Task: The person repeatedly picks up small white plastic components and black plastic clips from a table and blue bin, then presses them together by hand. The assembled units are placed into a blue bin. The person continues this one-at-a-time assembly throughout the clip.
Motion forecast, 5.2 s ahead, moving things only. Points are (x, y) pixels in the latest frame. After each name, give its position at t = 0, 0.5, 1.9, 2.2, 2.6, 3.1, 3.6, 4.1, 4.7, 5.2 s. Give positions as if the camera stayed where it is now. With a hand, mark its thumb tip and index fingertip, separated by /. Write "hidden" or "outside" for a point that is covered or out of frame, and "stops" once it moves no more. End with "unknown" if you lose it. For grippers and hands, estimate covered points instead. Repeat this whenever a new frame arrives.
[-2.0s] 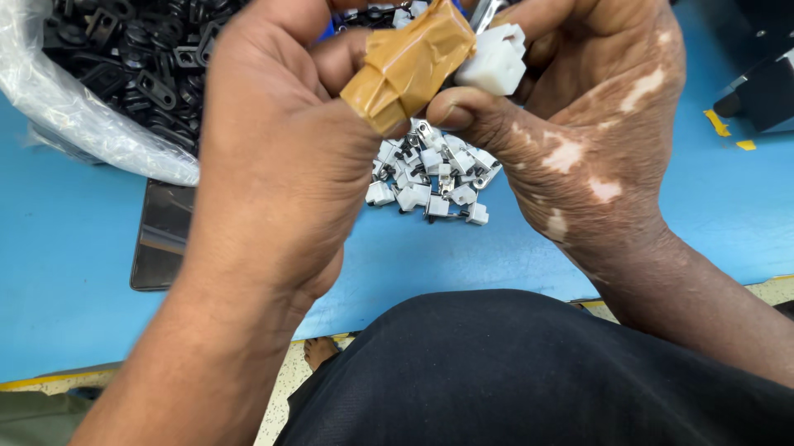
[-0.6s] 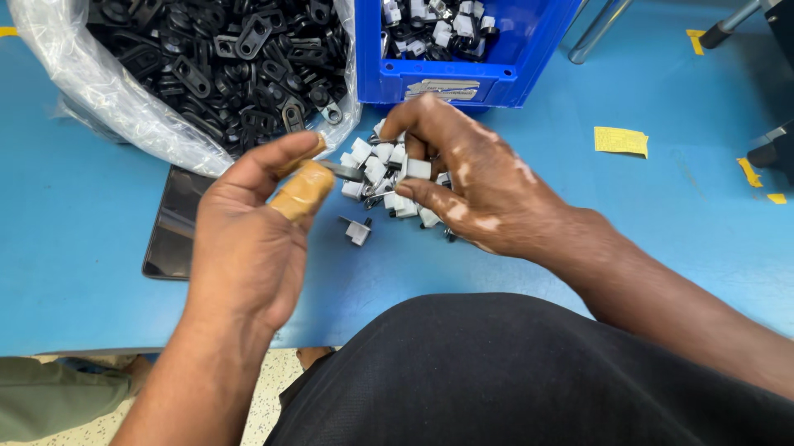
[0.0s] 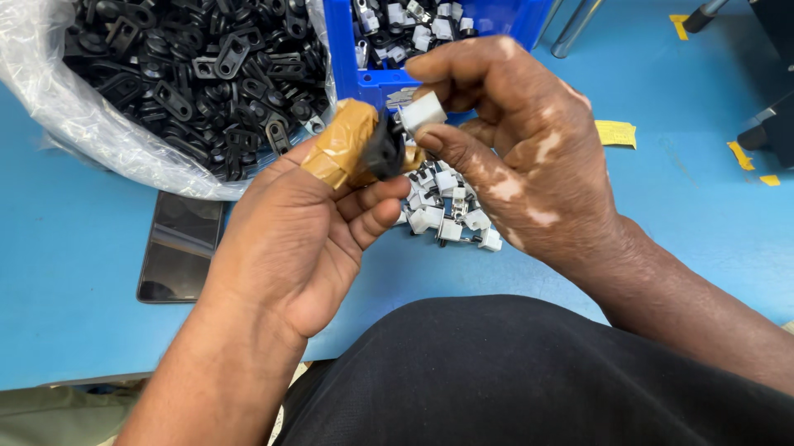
white plastic connector with metal tab: (422, 113) (484, 101) (554, 39) (557, 47) (577, 29) (577, 59) (577, 26) (495, 102) (488, 93) (479, 87)
black plastic clip: (383, 146) (457, 130) (515, 70) (517, 65) (517, 45) (520, 26) (524, 9) (517, 95) (476, 78) (460, 76)
left hand: (353, 140)/(381, 121) (428, 125)/(450, 107) (482, 69)/(471, 46) (463, 42)/(461, 44) (473, 49)/(464, 30) (500, 62)/(480, 32) (473, 72)/(456, 3) (493, 37)/outside (436, 83)/(438, 39) (421, 87)/(436, 52)
right hand: (417, 139)/(414, 86) (493, 117)/(489, 81) (541, 86)/(582, 29) (529, 91)/(581, 40) (523, 72)/(572, 12) (522, 76)/(533, 60) (546, 58)/(547, 20) (468, 142)/(527, 74) (450, 141)/(519, 81) (444, 125)/(516, 22)

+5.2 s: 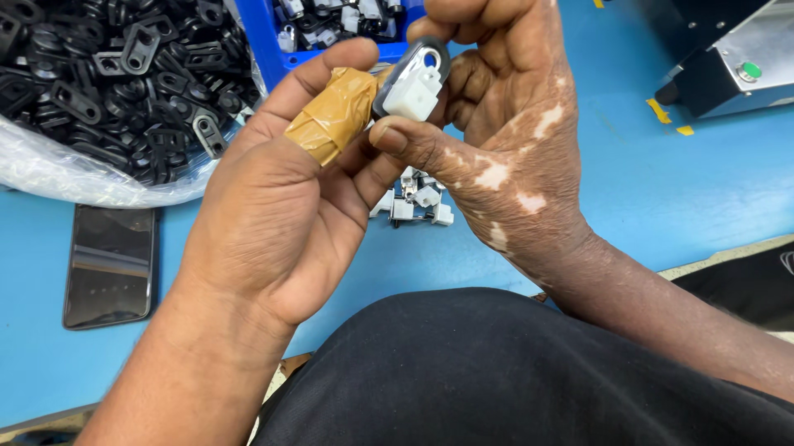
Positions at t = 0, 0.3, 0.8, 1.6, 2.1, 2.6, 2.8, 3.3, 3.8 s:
white plastic connector with metal tab: (414, 92) (383, 159) hidden hidden hidden hidden hidden hidden hidden
black plastic clip: (392, 81) (358, 145) hidden hidden hidden hidden hidden hidden hidden
white plastic connector with metal tab: hidden hidden hidden (383, 95) (423, 98) (405, 74) (392, 76) (398, 68) (395, 36)
black plastic clip: hidden hidden (195, 148) (335, 153) (367, 141) (361, 110) (327, 91) (405, 138) (363, 96)
left hand: (350, 94)/(366, 52) (331, 168)/(339, 140) (194, 158)/(203, 131) (309, 149)/(316, 122) (333, 145)/(353, 106) (322, 101)/(359, 105) (308, 100)/(350, 98) (358, 118)/(351, 73) (327, 90)/(315, 44)
right hand: (377, 137)/(449, 19) (366, 200)/(366, 113) (369, 127)/(371, 69) (383, 111)/(390, 87) (423, 114)/(425, 86) (409, 106)/(417, 62) (401, 103)/(407, 58) (397, 92)/(387, 44) (383, 90)/(417, 22)

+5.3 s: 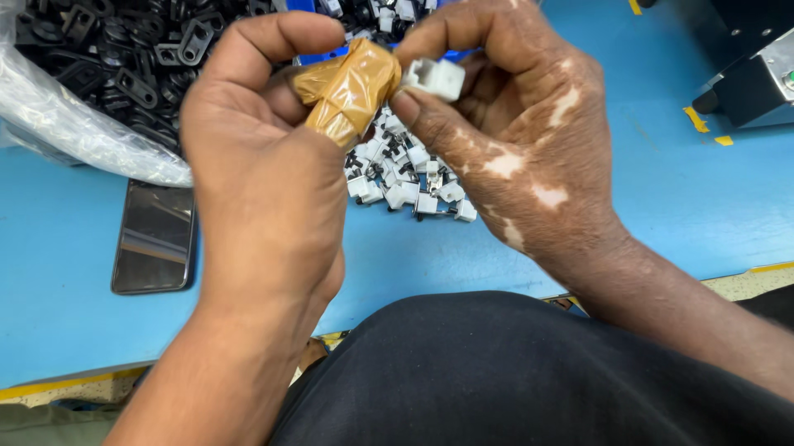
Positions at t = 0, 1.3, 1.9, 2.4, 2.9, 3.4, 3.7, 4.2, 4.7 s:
white plastic connector with metal tab: (435, 79) (445, 108) hidden hidden hidden hidden hidden hidden hidden
white plastic connector with metal tab: (334, 240) (334, 240) (334, 240) (363, 207) (407, 169) (427, 159) (433, 159) (418, 115) (401, 85)
black plastic clip: hidden hidden hidden (311, 191) (380, 175) (381, 203) (395, 181) (384, 146) (407, 142)
left hand: (373, 59)/(334, 4) (388, 127)/(375, 66) (203, 122)/(176, 93) (283, 189)/(269, 162) (358, 163)/(361, 160) (371, 197)/(386, 159) (366, 211)/(385, 148) (357, 148)/(388, 143) (358, 115)/(366, 96)
right hand: (399, 92)/(416, 47) (391, 161)/(464, 67) (349, 254)/(336, 198) (360, 234)/(352, 202) (392, 194)/(406, 148) (419, 171)/(441, 140) (429, 137)/(440, 142) (425, 139)/(429, 90) (403, 111)/(396, 73)

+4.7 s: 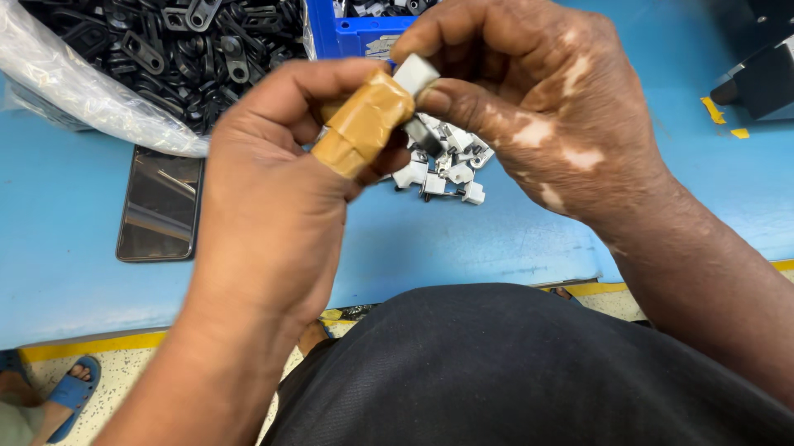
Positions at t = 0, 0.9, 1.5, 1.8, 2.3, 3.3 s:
white plastic connector with metal tab: (414, 76) (420, 88) (438, 73) (467, 57) (412, 65) (374, 77)
black plastic clip: (423, 134) (377, 163) (380, 98) (381, 61) (350, 10) (339, 77)
left hand: (373, 103)/(381, 84) (377, 90)/(373, 54) (361, 104)/(354, 71) (347, 93)/(334, 49) (343, 35)/outside outside
right hand: (421, 100)/(415, 60) (403, 142)/(447, 53) (409, 120)/(447, 61) (407, 96)/(425, 55) (371, 84)/(390, 32) (356, 121)/(391, 20)

